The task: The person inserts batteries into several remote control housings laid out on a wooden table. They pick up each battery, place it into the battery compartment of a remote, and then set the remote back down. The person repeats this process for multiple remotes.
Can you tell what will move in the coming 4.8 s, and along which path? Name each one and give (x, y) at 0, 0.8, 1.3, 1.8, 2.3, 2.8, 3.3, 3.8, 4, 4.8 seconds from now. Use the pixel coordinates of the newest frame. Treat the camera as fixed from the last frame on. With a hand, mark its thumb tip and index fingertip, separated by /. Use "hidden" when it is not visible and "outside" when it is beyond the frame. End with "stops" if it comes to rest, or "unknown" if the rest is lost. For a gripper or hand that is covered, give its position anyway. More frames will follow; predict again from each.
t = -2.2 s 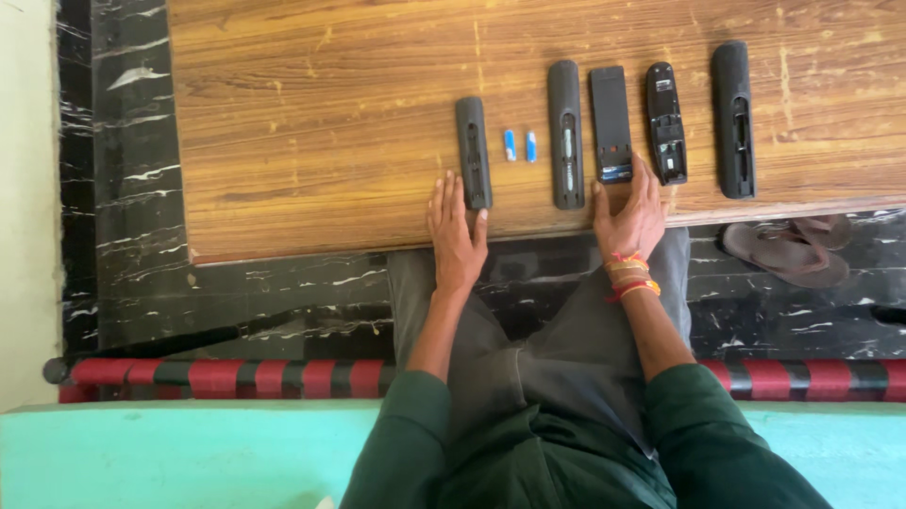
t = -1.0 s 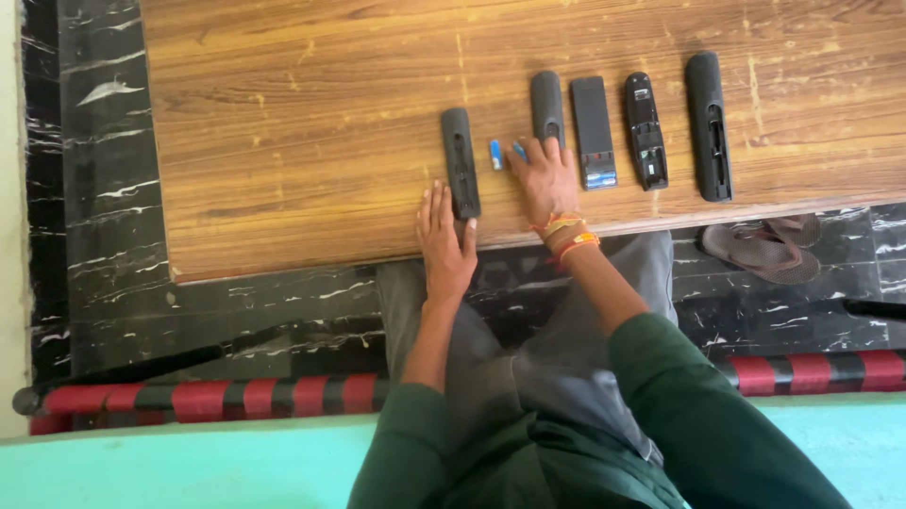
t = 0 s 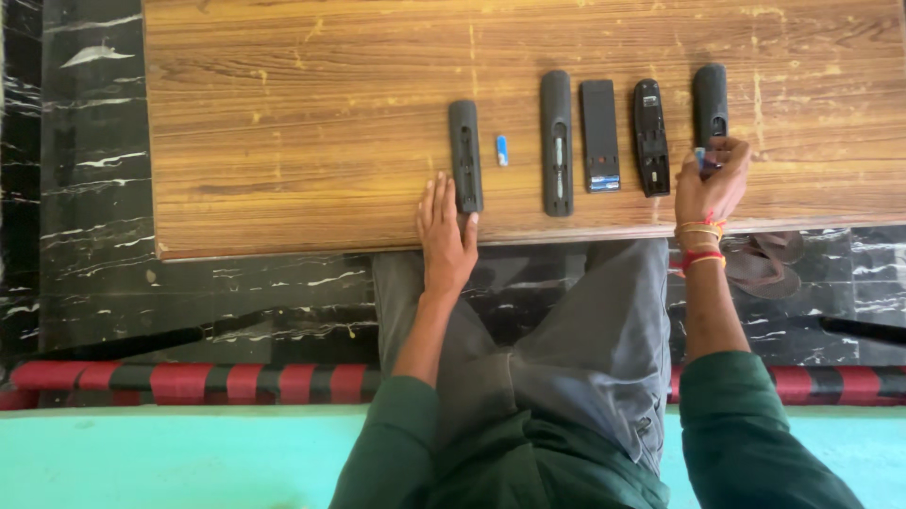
blue and white battery: (701, 158) hidden hidden (600, 210) (599, 223) (597, 212) (542, 183) stops
curved glossy black remote: (651, 137) (652, 130) (523, 142) (528, 154) stops
left hand: (474, 215)/(448, 180) (473, 217)/(447, 180) (476, 218)/(448, 181) (478, 215)/(452, 179) (477, 215)/(451, 180) (493, 216)/(445, 177) (531, 264)/(531, 216) stops
right hand: (696, 156)/(711, 143) (634, 159)/(663, 165) (509, 176)/(546, 160) (609, 224)/(599, 201) (588, 220)/(605, 204) (596, 212)/(611, 198) (542, 180)/(549, 168) (537, 182)/(542, 174) (555, 181)/(539, 171) (534, 184)/(548, 181)

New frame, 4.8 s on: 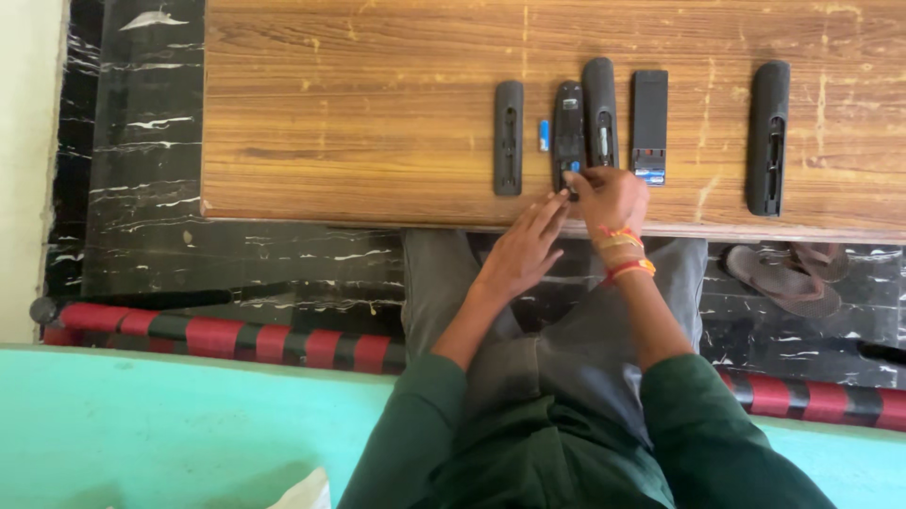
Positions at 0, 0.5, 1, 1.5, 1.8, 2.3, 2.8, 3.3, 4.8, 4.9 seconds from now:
blue and white battery: (544, 134) (544, 134) (544, 134) (544, 134) (544, 134) (542, 136) (575, 133) hidden (564, 178) (561, 179)
right hand: (571, 174)/(586, 172) (574, 173)/(579, 180) (574, 168)/(580, 185) (573, 169)/(579, 182) (573, 167)/(578, 180) (538, 137)/(539, 113) (577, 134)/(590, 121) (586, 178)/(597, 177) (567, 195)/(581, 181) (564, 193)/(581, 180)

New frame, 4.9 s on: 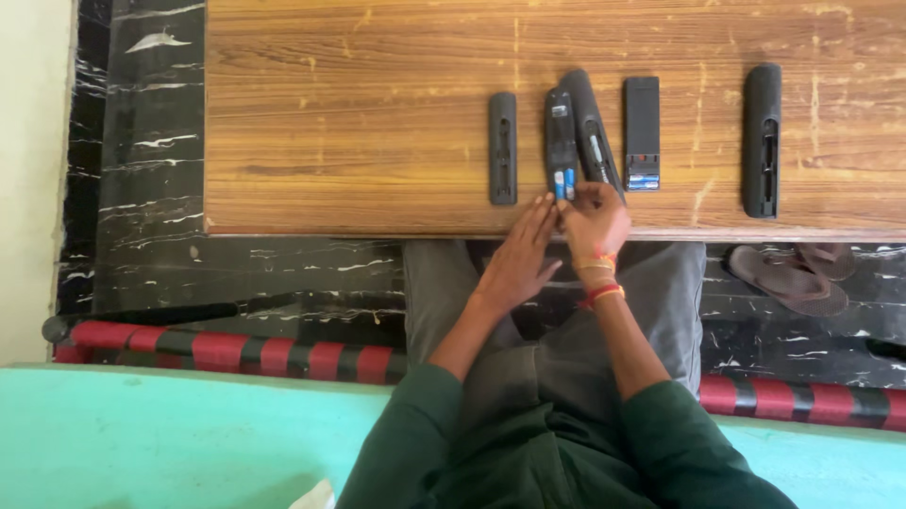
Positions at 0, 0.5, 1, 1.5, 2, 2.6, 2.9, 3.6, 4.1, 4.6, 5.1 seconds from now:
left hand: (560, 265)/(554, 204) (559, 262)/(552, 206) (558, 264)/(555, 208) (554, 265)/(554, 207) (549, 265)/(553, 211) (546, 237)/(532, 202) (527, 212)/(480, 172) (531, 217)/(482, 174) stops
right hand: (563, 199)/(580, 186) (557, 206)/(584, 185) (557, 210)/(571, 172) (566, 210)/(582, 171) (649, 203)/(667, 196) (626, 190)/(662, 187) (628, 194)/(660, 189) (629, 194)/(659, 191) (619, 203)/(665, 190) (636, 193)/(658, 190) (626, 191)/(655, 191)

